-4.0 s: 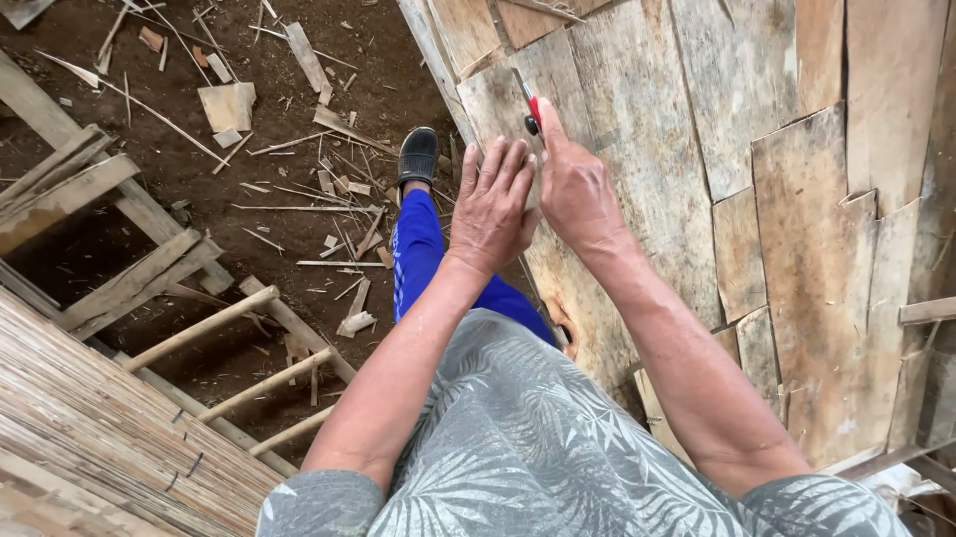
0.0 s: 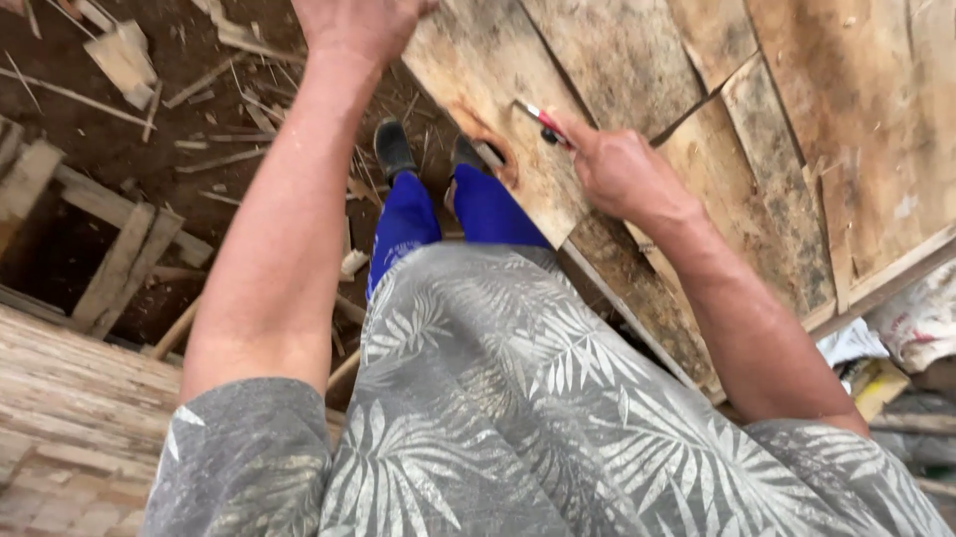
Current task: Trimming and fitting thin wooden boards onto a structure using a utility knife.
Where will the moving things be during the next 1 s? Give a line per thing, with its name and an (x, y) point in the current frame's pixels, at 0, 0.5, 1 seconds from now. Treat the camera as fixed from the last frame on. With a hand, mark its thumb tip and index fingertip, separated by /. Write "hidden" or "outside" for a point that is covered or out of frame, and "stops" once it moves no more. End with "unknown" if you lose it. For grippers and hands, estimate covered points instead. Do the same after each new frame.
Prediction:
red utility knife: (547, 124) (562, 100) (556, 134)
right hand: (583, 147)/(553, 109) (597, 124)/(560, 102) (583, 169)/(560, 119)

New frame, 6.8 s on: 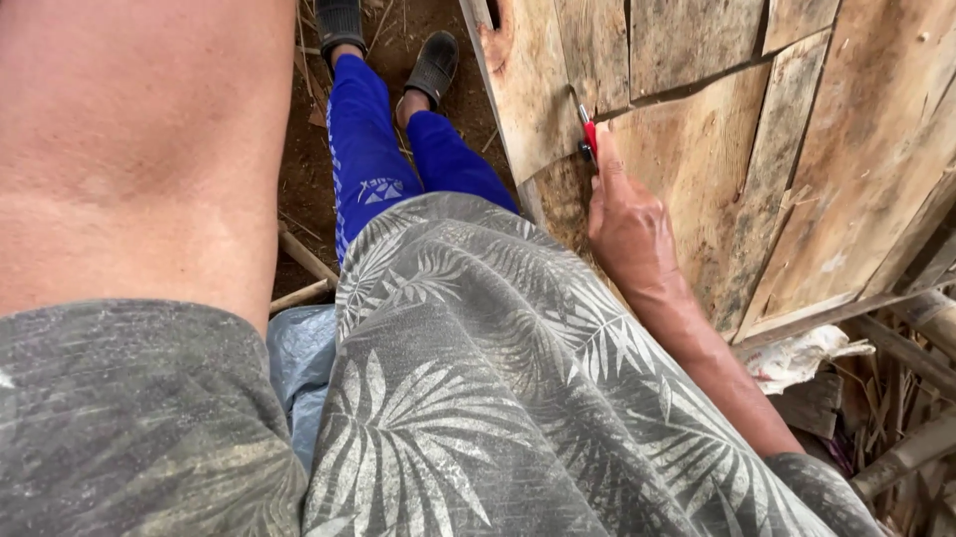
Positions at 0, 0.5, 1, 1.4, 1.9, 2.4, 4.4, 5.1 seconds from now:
red utility knife: (589, 134) (603, 189) outside outside outside outside outside outside
thin wooden strip with knot hole: (520, 45) (520, 45) (520, 45) outside outside outside hidden hidden
right hand: (602, 189)/(607, 129) (604, 228)/(610, 184) outside/(598, 2) outside outside outside (548, 9)/outside outside

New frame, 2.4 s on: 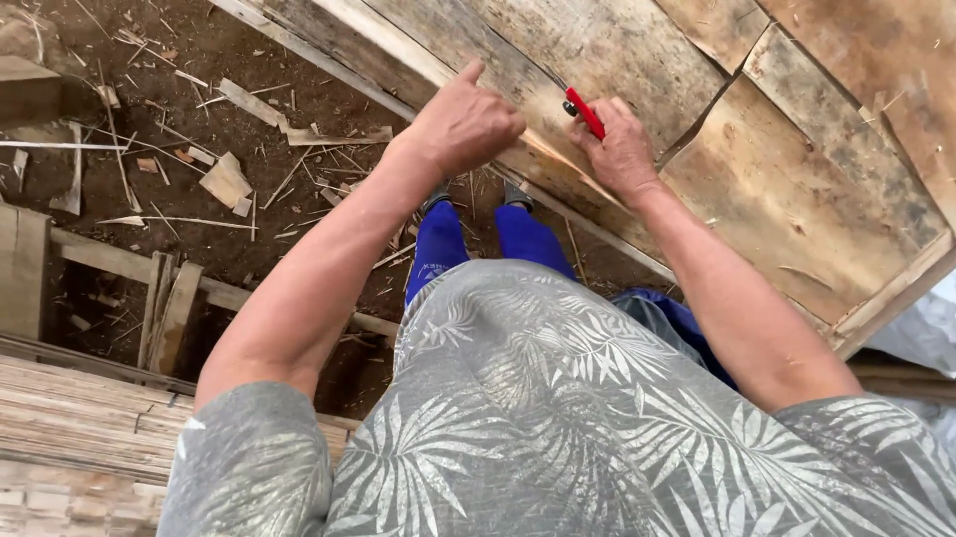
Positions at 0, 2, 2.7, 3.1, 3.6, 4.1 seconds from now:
red utility knife: (584, 112) (562, 125) (573, 119) (571, 123) (567, 126) (591, 139)
right hand: (571, 129)/(578, 125) (581, 153)/(562, 122) (571, 129)/(582, 108) (564, 146)/(583, 112) (570, 140)/(579, 115) (597, 148)/(604, 140)

